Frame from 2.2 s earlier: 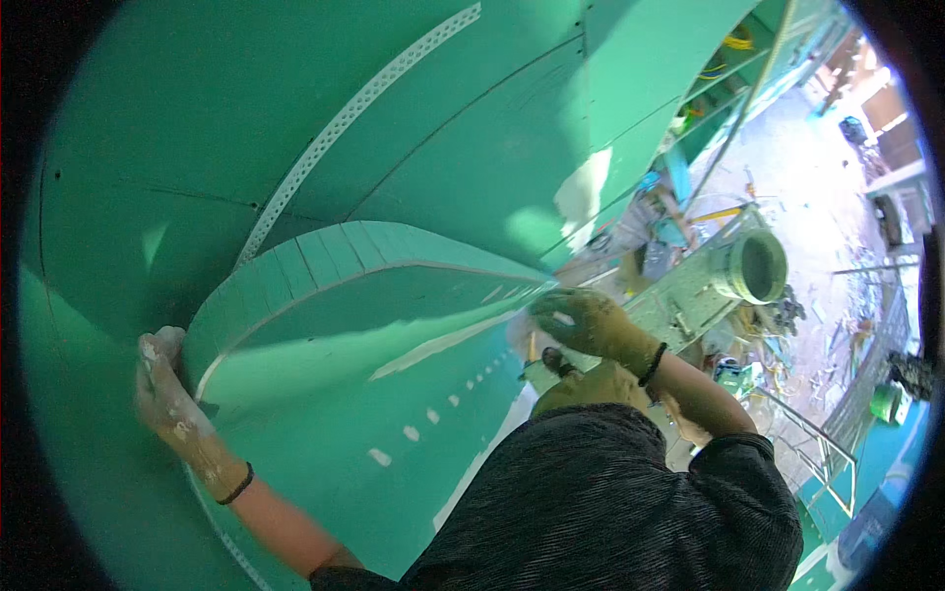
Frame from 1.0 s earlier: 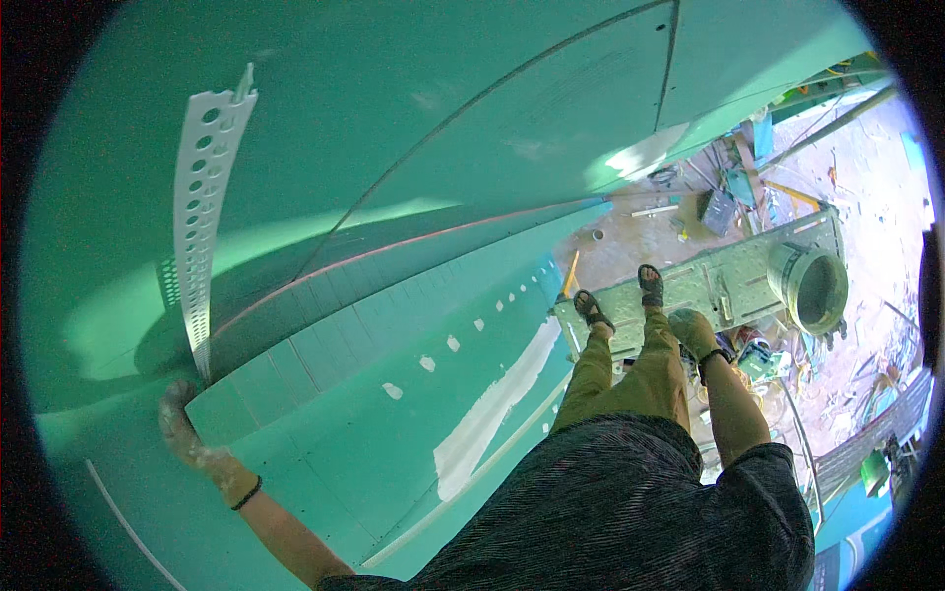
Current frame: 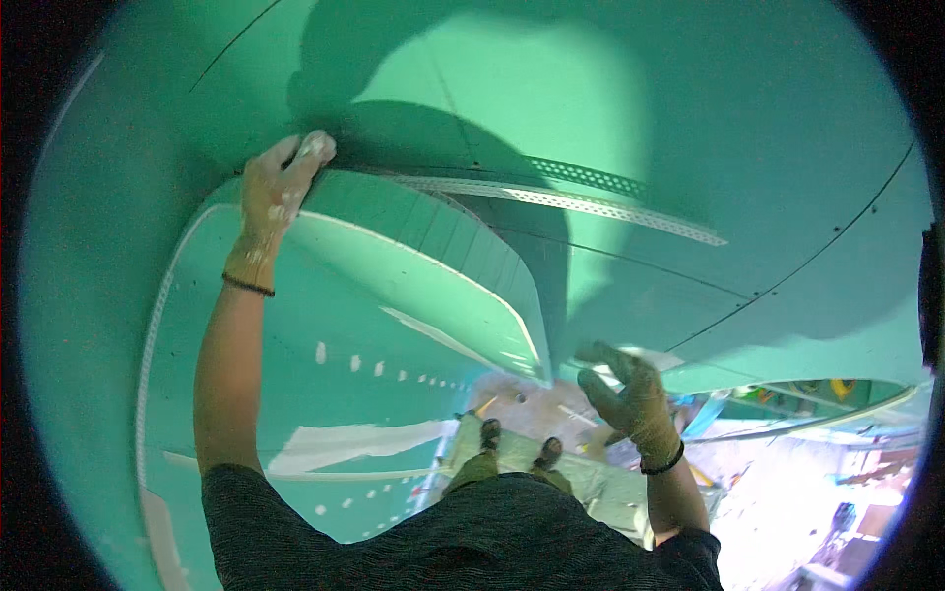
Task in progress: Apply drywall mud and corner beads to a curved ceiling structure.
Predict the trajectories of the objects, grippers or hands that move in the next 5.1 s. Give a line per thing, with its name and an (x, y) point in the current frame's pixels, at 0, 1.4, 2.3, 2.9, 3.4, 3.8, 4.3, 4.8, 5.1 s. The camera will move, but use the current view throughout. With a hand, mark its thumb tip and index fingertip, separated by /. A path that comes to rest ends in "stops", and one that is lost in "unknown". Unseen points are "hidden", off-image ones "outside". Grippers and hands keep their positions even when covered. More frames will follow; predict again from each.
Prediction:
left hand: (317, 138)/(317, 143) (340, 137)/(346, 152) (350, 140)/(344, 131) (333, 144)/(323, 127) (321, 141)/(317, 123) (326, 143)/(320, 124) (321, 142)/(311, 125) stops
right hand: (586, 380)/(587, 351) (556, 190)/(547, 159) (543, 204)/(519, 179) (509, 203)/(491, 174) (513, 211)/(501, 181) (538, 213)/(536, 192) (527, 200)/(527, 173) (532, 203)/(530, 177) (534, 200)/(532, 180)

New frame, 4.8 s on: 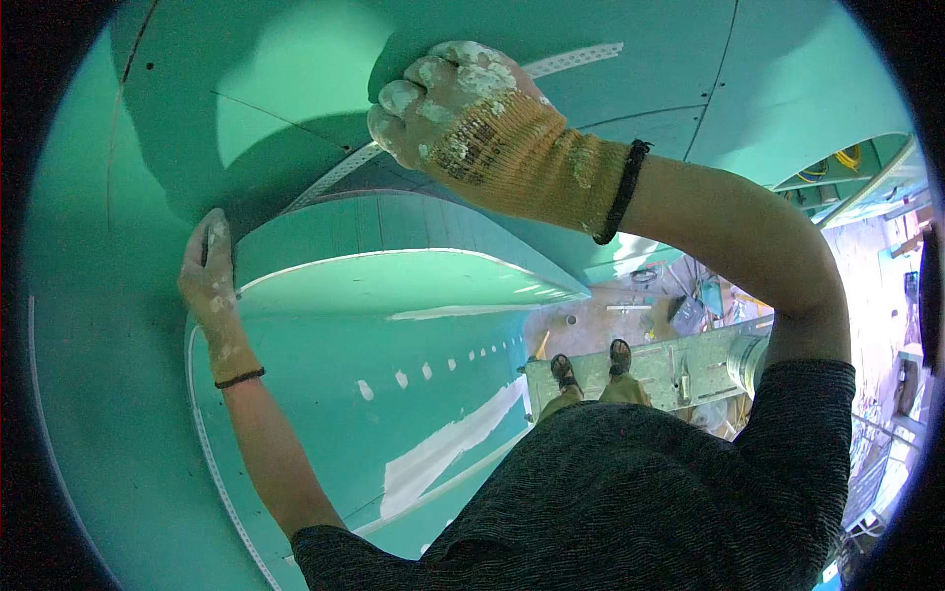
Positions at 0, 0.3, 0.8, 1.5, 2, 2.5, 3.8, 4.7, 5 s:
wide putty knife: hidden hidden hidden hidden hidden hidden hidden (681, 386) (664, 334)
left hand: (220, 226)/(213, 215) (219, 227)/(211, 215) (209, 244)/(215, 215) (195, 237)/(199, 221) (180, 249)/(168, 238) (580, 221)/(570, 204) unknown
right hand: (416, 144)/(397, 123) (414, 140)/(400, 124) (524, 335)/(504, 313) (637, 491)/(636, 491) (635, 468)/(630, 471) (662, 448)/(657, 453) (662, 383)/(660, 388) (684, 392)/(677, 399) (674, 367)/(661, 368)

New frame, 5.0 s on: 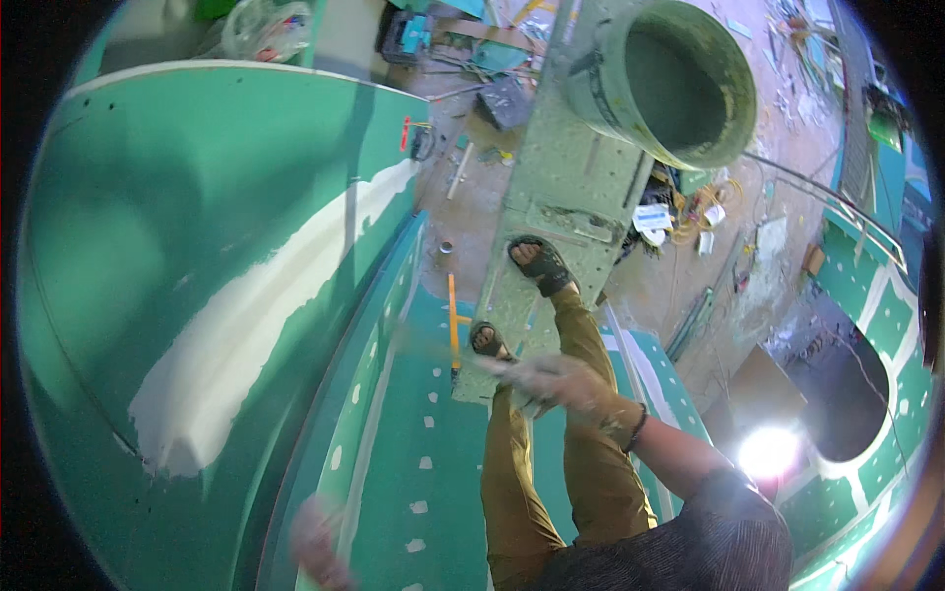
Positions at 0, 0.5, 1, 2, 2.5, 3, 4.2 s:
rectangular plastering trowel: (576, 223) (576, 223) (604, 222) (749, 277) (703, 83) (682, 144) (707, 132)
wide putty knife: (450, 352) (384, 424) (426, 539) (391, 519) (445, 523) (439, 479) (411, 424)
left hand: (321, 499)/(322, 477) (425, 438)/(431, 439) (440, 557)/(449, 555) (413, 538)/(417, 535) (470, 553)/(473, 549) (471, 520)/(472, 523) (445, 481)/(453, 478)
right hand: (523, 378)/(513, 384) (560, 277)/(572, 262) (608, 241)/(609, 238) (764, 284)/(774, 269) (718, 83)/(714, 77) (699, 129)/(701, 128) (712, 98)/(701, 104)

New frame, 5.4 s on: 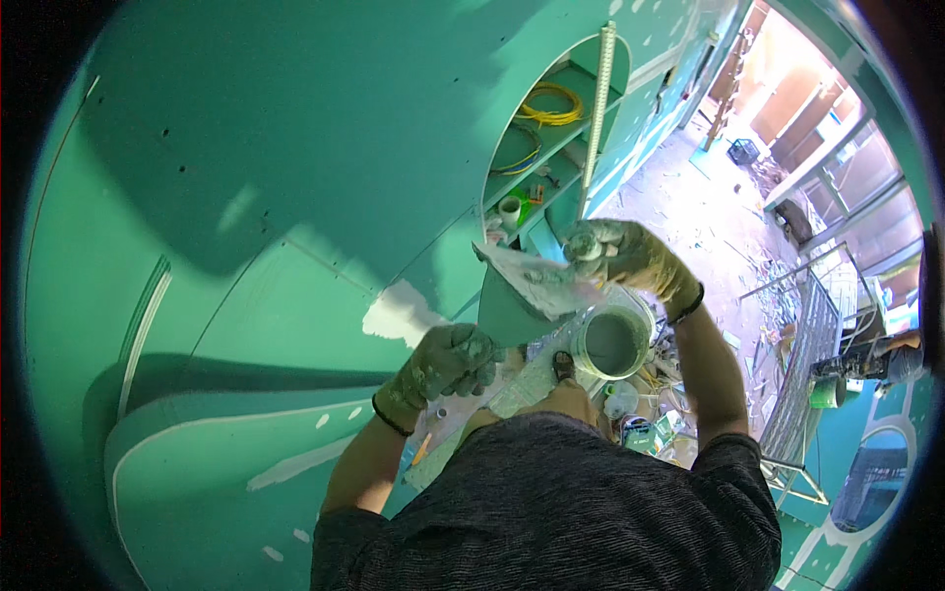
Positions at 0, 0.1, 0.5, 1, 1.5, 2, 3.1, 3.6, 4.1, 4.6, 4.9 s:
rectangular plastering trowel: (537, 278) (534, 279) (550, 266) (570, 209) (571, 174) (553, 232) (489, 189) (459, 250) (493, 277) (505, 284) (491, 292)
wide putty knife: (505, 315) (494, 319) (484, 301) (499, 179) (506, 92) (442, 183) (467, 287) (450, 304) (452, 330) (453, 350) (405, 355)
left hand: (487, 338)/(493, 355) (476, 342)/(484, 358) (462, 356)/(469, 350) (515, 229)/(513, 230) (505, 152)/(495, 139) (381, 222)/(388, 180) (468, 351)/(488, 347) (466, 368)/(484, 360) (476, 388)/(487, 381) (487, 397)/(491, 383) (459, 398)/(465, 386)
right hand: (585, 276)/(568, 240) (588, 273)/(567, 235) (608, 258)/(591, 235) (587, 197)/(565, 202) (580, 175)/(551, 190) (548, 204)/(516, 221) (502, 224)/(475, 207) (483, 256)/(461, 249) (490, 263)/(464, 256) (490, 275)/(467, 274) (490, 281)/(471, 282)

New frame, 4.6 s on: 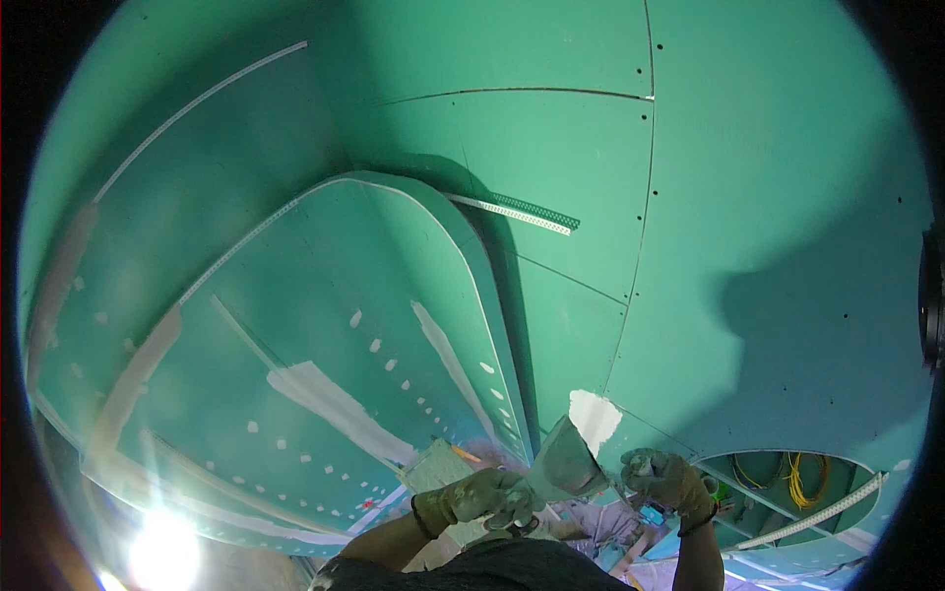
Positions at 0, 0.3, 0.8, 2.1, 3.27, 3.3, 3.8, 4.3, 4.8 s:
rectangular plastering trowel: (623, 498) (618, 489) (647, 528) (605, 456) (480, 366) (475, 360) (464, 329) (506, 289) (521, 162)
wide putty knife: (561, 467) (551, 430) (463, 414) (420, 397) (405, 346) (403, 342) (406, 335) (419, 326) (393, 277)
left hand: (524, 497)/(536, 500) (521, 476)/(531, 480) (452, 461)/(462, 460) (421, 435)/(430, 430) (430, 381)/(434, 379) (431, 376)/(434, 374) (428, 363)/(426, 356) (434, 367)/(437, 361) (382, 311)/(381, 314)
right hand: (628, 483)/(628, 465) (627, 486)/(624, 471) (656, 526)/(648, 528) (608, 456)/(601, 467) (479, 421)/(482, 399) (472, 417)/(475, 392) (457, 380)/(460, 351) (494, 343)/(486, 331) (531, 210)/(525, 183)

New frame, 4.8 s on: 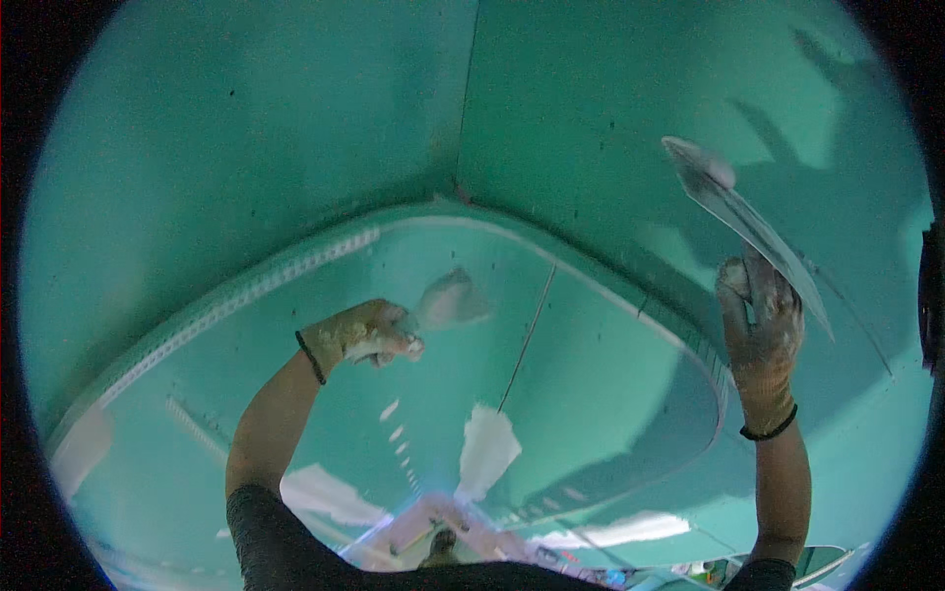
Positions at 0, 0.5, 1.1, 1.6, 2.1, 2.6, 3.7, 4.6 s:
rectangular plastering trowel: (746, 225) (630, 29) outside outside outside outside (682, 9) (684, 334)
wide putty knife: (447, 303) (447, 310) (456, 312) (455, 313) (457, 315) (457, 307) (459, 316) (609, 333)
left hand: (420, 350)/(410, 350) (420, 353)/(407, 350) (428, 352)/(421, 353) (428, 352)/(420, 358) (427, 354)/(423, 353) (428, 349)/(420, 350) (427, 354)/(414, 354) (584, 384)/(558, 368)
right hand: (728, 290)/(745, 255) (629, 75)/(604, 50) outside outside outside (583, 12)/outside (658, 44)/(646, 14) (666, 449)/(666, 437)

